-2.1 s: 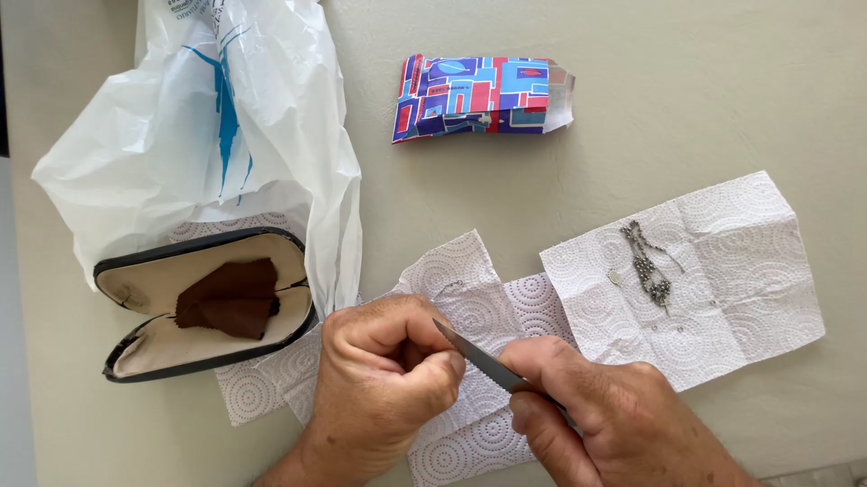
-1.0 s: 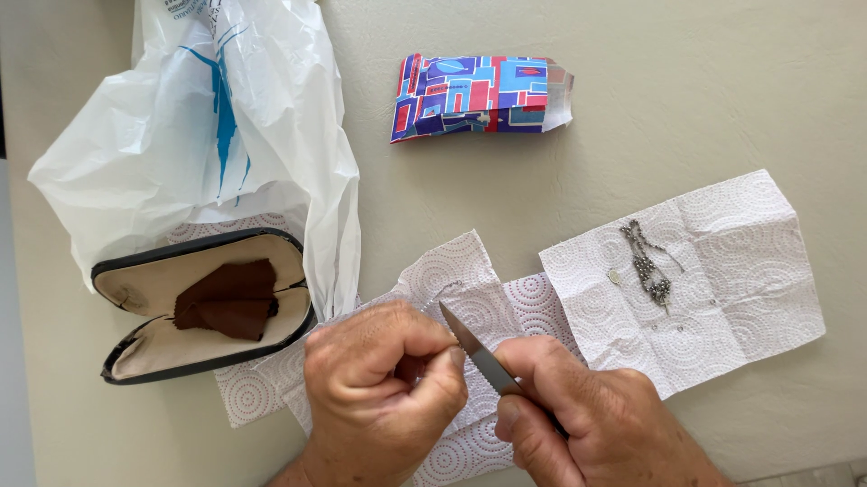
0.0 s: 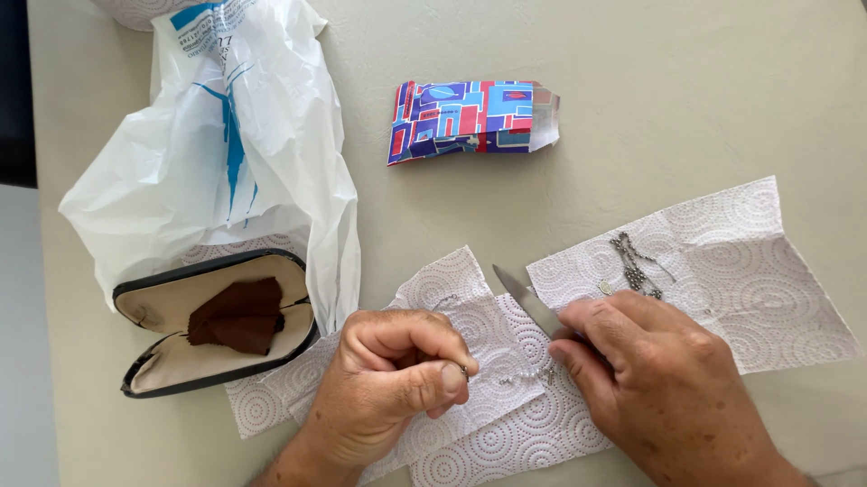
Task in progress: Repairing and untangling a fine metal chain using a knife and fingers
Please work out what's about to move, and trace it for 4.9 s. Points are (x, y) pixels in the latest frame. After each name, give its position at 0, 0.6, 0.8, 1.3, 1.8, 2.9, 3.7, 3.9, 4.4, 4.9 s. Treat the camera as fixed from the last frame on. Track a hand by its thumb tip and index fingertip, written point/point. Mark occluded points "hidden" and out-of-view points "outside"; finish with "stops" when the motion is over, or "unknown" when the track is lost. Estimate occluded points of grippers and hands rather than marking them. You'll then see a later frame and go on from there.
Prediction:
serrated steel knife: (539, 313) (507, 277) stops
left hand: (464, 374)/(472, 370) (473, 365)/(473, 366) (463, 365)/(463, 363) (476, 359)/(470, 376) (476, 358)/(463, 373) (491, 374)/(491, 319) (477, 358)/(499, 338) (476, 357)/(495, 346) (484, 357)/(486, 355) (463, 355)/(471, 342)
right hand: (558, 339)/(566, 320) (490, 351)/(486, 336) (471, 344)/(466, 338) (480, 355)/(481, 349) (480, 361)/(485, 356) (470, 363)/(489, 367) (486, 343)/(504, 354) (491, 336)/(506, 348) (490, 338)/(501, 345) (487, 336)/(495, 344)

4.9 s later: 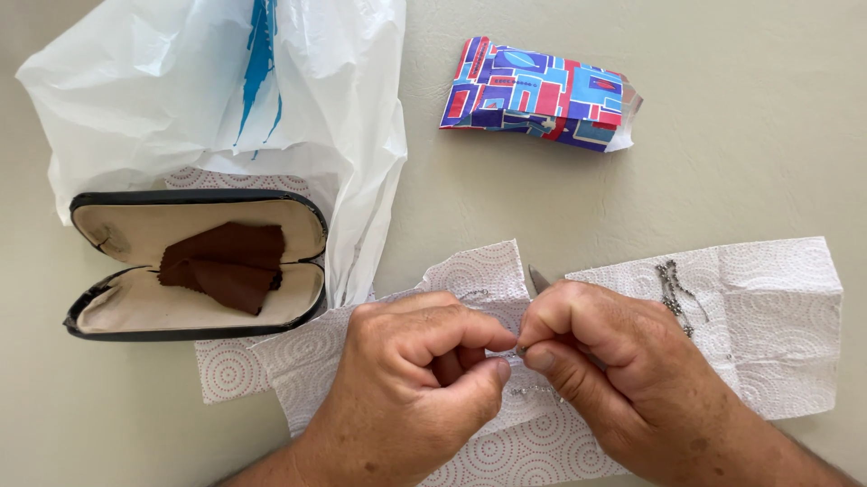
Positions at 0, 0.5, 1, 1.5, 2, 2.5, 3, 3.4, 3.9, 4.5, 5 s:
left hand: (499, 362)/(515, 351) (499, 354)/(508, 364) (500, 351)/(503, 369) (491, 345)/(497, 370) (491, 342)/(496, 366) (485, 344)/(494, 372) (485, 346)/(494, 374) (502, 347)/(523, 329) (500, 343)/(509, 359) (510, 347)/(513, 364) (506, 361)/(516, 375)
right hand: (533, 348)/(534, 356) (531, 347)/(535, 358) (528, 346)/(533, 358) (533, 352)/(529, 356) (531, 353)/(527, 354) (526, 363)/(528, 358) (528, 358)/(534, 355) (531, 353)/(529, 351) (528, 354)/(527, 353) (535, 353)/(537, 365) (534, 365)/(542, 378)

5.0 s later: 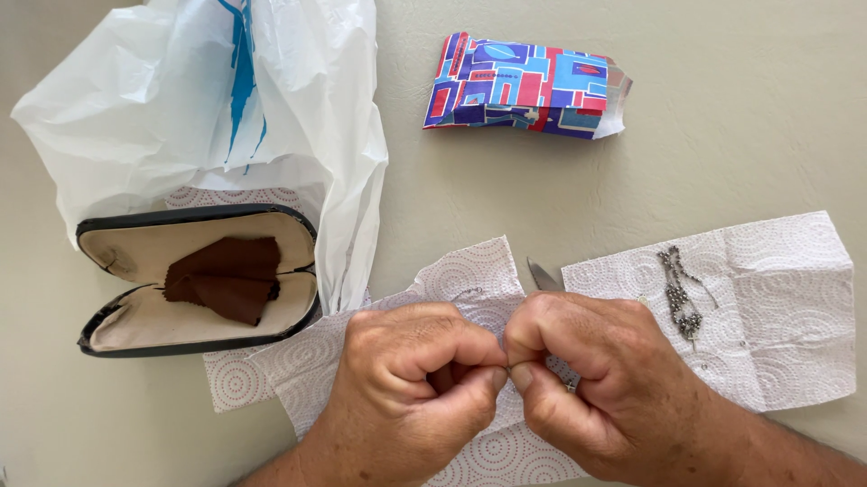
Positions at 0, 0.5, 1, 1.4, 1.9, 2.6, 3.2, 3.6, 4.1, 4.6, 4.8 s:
tiny metal chain link: (507, 368) (506, 371) (506, 374) (501, 365) (497, 364) (500, 359) hidden hidden hidden (482, 335) (482, 335)
left hand: (496, 361)/(504, 375) (499, 381)/(489, 399) (500, 381)/(496, 388) (501, 371)/(492, 376) (496, 371)/(490, 376) (485, 366)/(484, 376) (477, 387)/(462, 399) (476, 374)/(479, 388) (479, 345)/(474, 359) stops
right hand: (525, 364)/(533, 377) (525, 381)/(539, 394) (522, 373)/(533, 386) (518, 360)/(526, 369) (514, 372)/(521, 367) (523, 351)/(526, 362) (525, 379)/(538, 388) (534, 357)/(545, 373) (531, 340)/(537, 348) (519, 326)/(513, 322) (507, 322)/(511, 330)

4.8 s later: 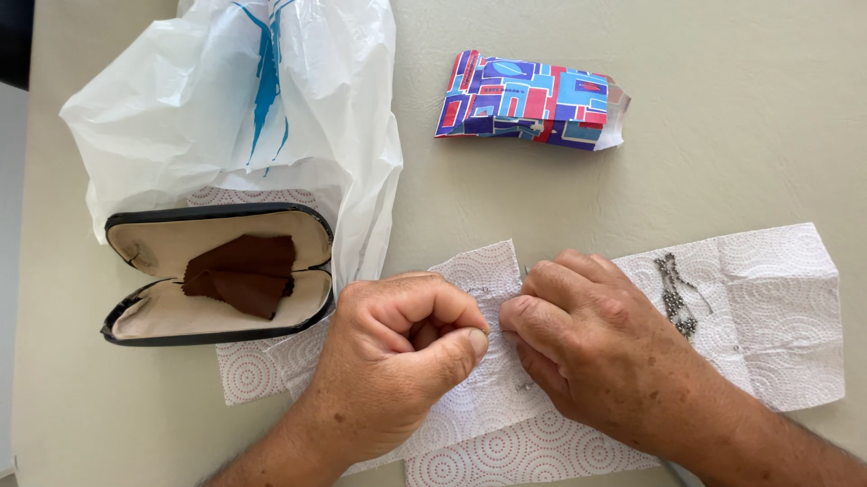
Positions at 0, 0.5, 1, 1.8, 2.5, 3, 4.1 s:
serrated steel knife: (544, 277) (544, 277) (544, 277) (612, 338) (620, 358) (540, 404) (522, 402)
tiny metal chain link: (488, 331) (494, 335) (494, 337) (475, 334) (467, 336) (497, 376) (500, 378)
left hand: (482, 336)/(478, 349) (491, 338)/(487, 347) (489, 346)/(488, 357) (468, 340)/(469, 343) (462, 337)/(462, 341) (492, 383)/(492, 382) (497, 385)/(490, 391)
right hand: (511, 321)/(514, 329) (531, 308)/(518, 303) (629, 366)/(634, 330) (608, 355)/(603, 336) (648, 371)/(641, 337) (580, 396)/(572, 361) (553, 400)/(545, 370)

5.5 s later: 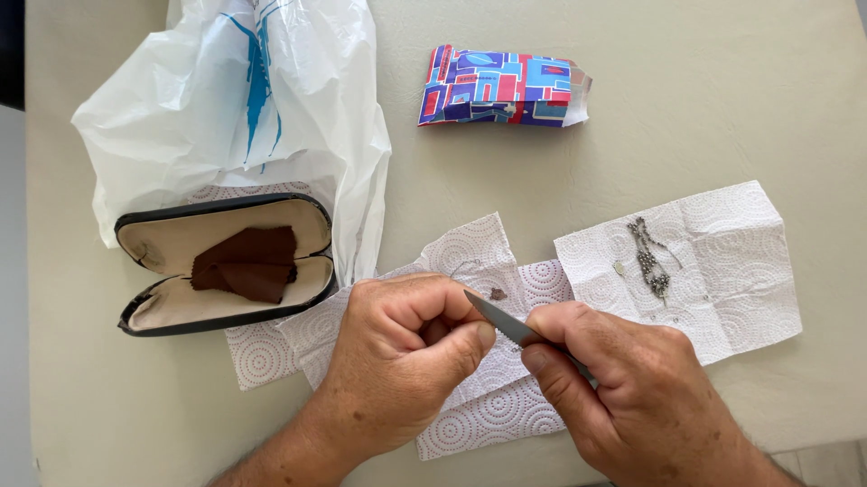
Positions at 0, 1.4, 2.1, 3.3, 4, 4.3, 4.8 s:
serrated steel knife: (518, 331) (515, 337) (510, 342) (520, 334) (531, 319) (591, 329) (555, 357)
left hand: (491, 327)/(477, 347) (490, 329)/(463, 350) (499, 330)/(475, 354) (498, 337)/(492, 351) (499, 338)/(496, 341) (503, 342)/(502, 343) (507, 345)/(505, 355)
right hand: (534, 358)/(527, 338) (525, 363)/(522, 358) (520, 371)/(524, 390) (531, 366)/(531, 374) (543, 356)/(537, 350) (526, 367)/(538, 340) (511, 354)/(516, 335)

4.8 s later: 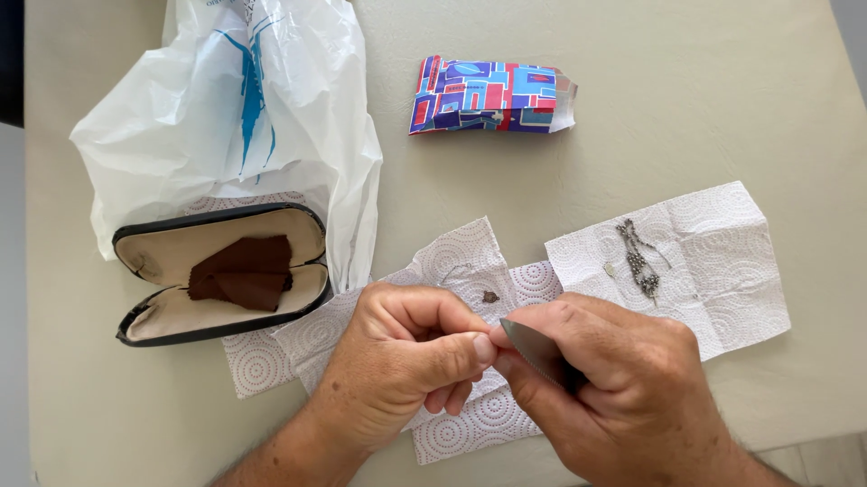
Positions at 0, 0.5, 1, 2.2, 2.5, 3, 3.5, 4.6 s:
serrated steel knife: (542, 354) (547, 349) (541, 359) (523, 352) (529, 350) (515, 368) (533, 351) (487, 325)
left hand: (496, 345)/(494, 354) (503, 353)/(507, 358) (505, 355)/(495, 369) (507, 339)/(517, 331) (495, 348)/(511, 337) (489, 363)/(486, 375) (484, 353)/(482, 359) (465, 326)/(446, 341)
right hand: (500, 353)/(503, 335) (503, 350)/(533, 353) (508, 355)/(513, 347) (510, 329)/(533, 336) (539, 354)/(543, 354) (530, 376)/(531, 363) (501, 362)/(528, 362) (500, 344)/(493, 331)

